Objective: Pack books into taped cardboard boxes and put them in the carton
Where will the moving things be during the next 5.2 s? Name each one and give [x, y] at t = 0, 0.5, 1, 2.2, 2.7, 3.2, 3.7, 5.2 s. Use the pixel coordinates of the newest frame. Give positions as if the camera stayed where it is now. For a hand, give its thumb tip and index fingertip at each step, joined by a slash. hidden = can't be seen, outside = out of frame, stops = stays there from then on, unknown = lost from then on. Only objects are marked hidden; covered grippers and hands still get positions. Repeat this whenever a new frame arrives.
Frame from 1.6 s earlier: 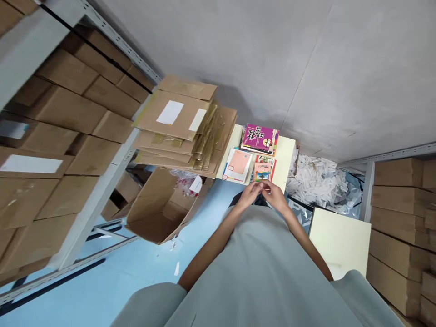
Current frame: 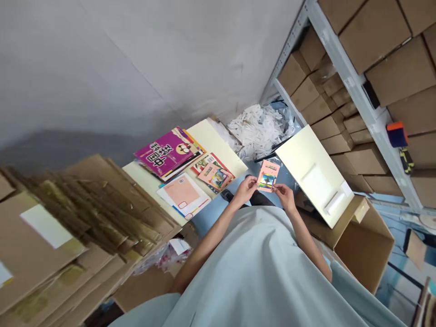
small pink book with tree picture: [268, 176] [311, 169] [345, 167] [353, 171] [349, 164] [358, 170] [353, 171] [361, 169]
left hand: [260, 183]/[258, 182] [303, 172]/[298, 170] [342, 167]/[333, 165] [348, 168]/[337, 166] [348, 166]/[340, 164] [351, 173]/[351, 167] [351, 173]/[341, 172] [357, 178]/[354, 177]
right hand: [273, 187]/[273, 187] [315, 180]/[311, 180] [348, 177]/[345, 175] [363, 176]/[354, 173] [358, 176]/[351, 173] [367, 177]/[355, 174] [363, 179]/[353, 176] [367, 175]/[353, 174]

